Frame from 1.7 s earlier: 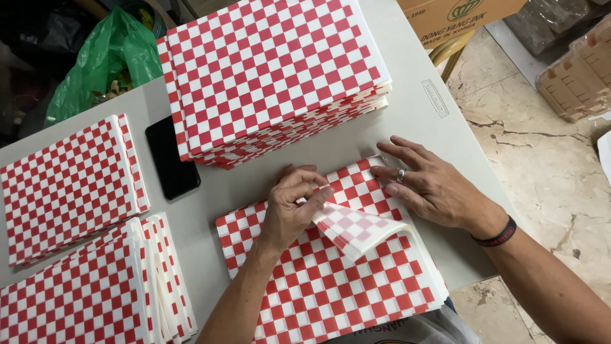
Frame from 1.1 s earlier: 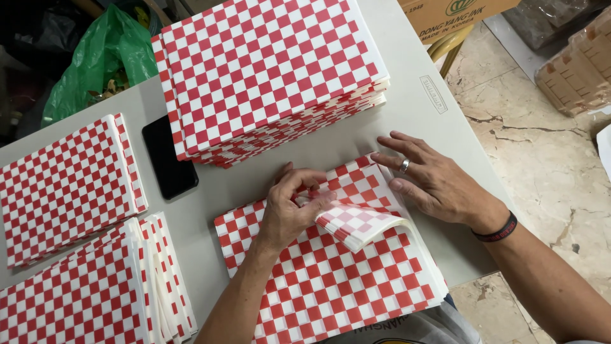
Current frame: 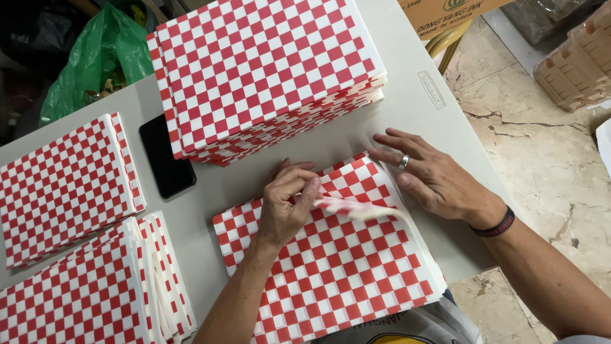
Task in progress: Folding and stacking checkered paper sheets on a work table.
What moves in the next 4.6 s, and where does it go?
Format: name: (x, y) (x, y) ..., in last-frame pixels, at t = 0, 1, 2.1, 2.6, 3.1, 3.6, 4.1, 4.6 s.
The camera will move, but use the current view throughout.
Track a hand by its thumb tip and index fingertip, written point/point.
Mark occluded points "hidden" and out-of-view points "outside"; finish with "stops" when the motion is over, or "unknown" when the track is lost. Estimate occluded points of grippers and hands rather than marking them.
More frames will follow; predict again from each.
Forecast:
left hand: (317, 182)/(322, 199) (331, 195)/(331, 191) (328, 198)/(333, 193) (327, 197)/(334, 193) (330, 196)/(318, 202) (333, 198)/(323, 173) (334, 195)/(322, 199) (329, 190)/(318, 204)
right hand: (398, 176)/(366, 151) (394, 184)/(383, 175) (386, 191)/(384, 192) (381, 193)/(386, 193) (383, 179)/(369, 165) (391, 178)/(365, 159) (378, 185)/(361, 168) (386, 178)/(368, 163)

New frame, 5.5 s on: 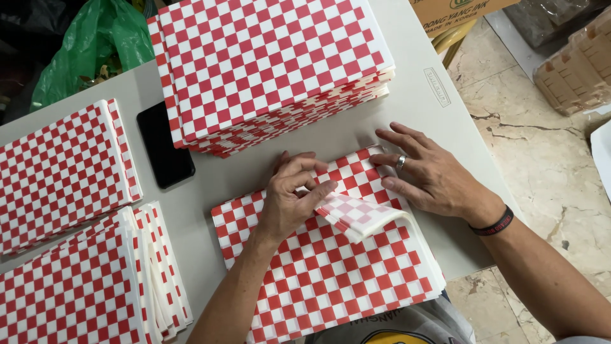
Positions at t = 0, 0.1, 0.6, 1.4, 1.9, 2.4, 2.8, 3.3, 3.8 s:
left hand: (336, 185)/(319, 197) (338, 186)/(318, 197) (337, 194)/(321, 168) (336, 190)/(317, 168) (336, 182)/(320, 194) stops
right hand: (381, 182)/(368, 158) (377, 191)/(366, 160) (395, 183)/(371, 143) (395, 179)/(372, 147) (384, 184)/(366, 164) (393, 178)/(370, 156) (384, 184)/(364, 165) (388, 178)/(370, 160) (394, 175)/(371, 150)

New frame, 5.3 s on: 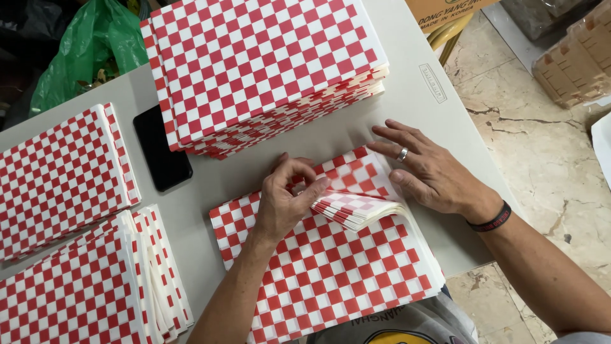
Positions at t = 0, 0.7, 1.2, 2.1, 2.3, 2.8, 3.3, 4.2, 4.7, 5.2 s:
left hand: (330, 180)/(316, 179) (328, 181)/(311, 195) (335, 187)/(323, 184) (326, 187)/(331, 183) (327, 190)/(330, 189) (327, 188)/(331, 185) (317, 170)/(324, 168) (335, 192)/(323, 187) (335, 194)/(330, 188) (329, 185)/(315, 193)
right hand: (390, 173)/(365, 145) (380, 183)/(360, 159) (392, 175)/(368, 152) (387, 172)/(390, 187) (379, 174)/(383, 186) (375, 180)/(384, 185) (402, 241)/(359, 191) (382, 186)/(357, 162) (396, 172)/(369, 147) (380, 176)/(365, 156)

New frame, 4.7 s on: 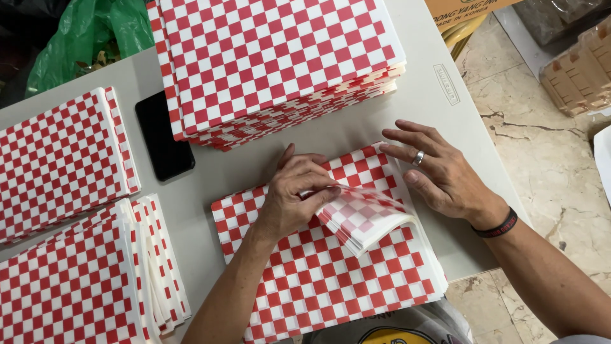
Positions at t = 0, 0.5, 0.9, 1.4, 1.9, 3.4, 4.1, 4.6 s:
left hand: (341, 193)/(336, 186) (336, 183)/(321, 191) (341, 187)/(330, 166) (336, 183)/(333, 178) (334, 184)/(338, 172) (321, 173)/(320, 199) (338, 181)/(330, 192) (338, 184)/(331, 182)
right hand: (407, 173)/(380, 146) (390, 177)/(374, 155) (401, 179)/(380, 138) (399, 178)/(385, 173) (392, 173)/(391, 178) (387, 175)/(375, 153) (382, 180)/(372, 160) (404, 169)/(381, 141)

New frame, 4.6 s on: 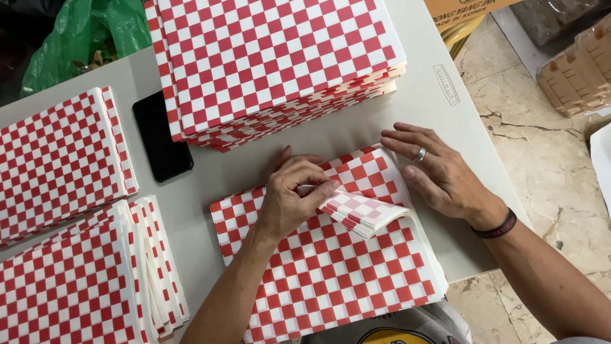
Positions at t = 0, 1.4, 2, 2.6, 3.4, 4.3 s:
left hand: (339, 185)/(332, 183) (339, 183)/(321, 192) (334, 178)/(320, 198) (338, 188)/(322, 171) (341, 190)/(324, 170) (343, 188)/(328, 188)
right hand: (406, 169)/(382, 142) (387, 179)/(371, 162) (393, 171)/(375, 157) (404, 168)/(380, 148) (403, 170)/(376, 145) (398, 176)/(372, 149)

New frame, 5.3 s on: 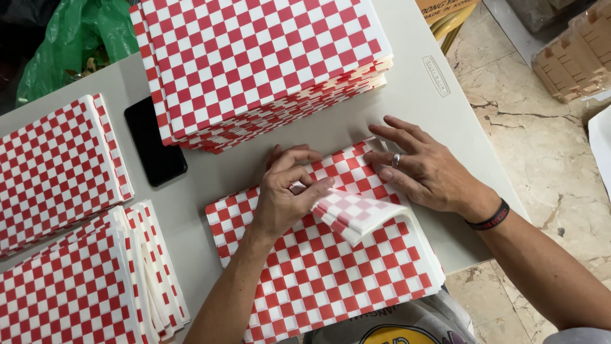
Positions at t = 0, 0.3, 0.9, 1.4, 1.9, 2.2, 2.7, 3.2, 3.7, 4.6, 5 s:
bunch of red-and-white checkered paper sheets: (325, 248) (324, 249) (324, 248) (325, 248) (325, 250) (323, 256) (321, 267) (310, 271) (317, 244) (222, 16) (239, 35)
left hand: (334, 183)/(317, 188) (333, 188)/(316, 158) (337, 183)/(319, 188) (333, 182)/(322, 177) (327, 178)/(326, 176) (316, 184)/(315, 160) (245, 274)/(209, 242) (189, 317)/(194, 281) (214, 304)/(196, 278) (114, 38)/(123, 38) (146, 61)/(152, 57)
right hand: (380, 171)/(362, 155) (387, 168)/(364, 143) (379, 174)/(361, 159) (398, 163)/(372, 137) (426, 182)/(377, 168) (380, 191)/(384, 180) (382, 205)/(391, 220) (460, 221)/(450, 223) (456, 210)/(437, 185) outside outside

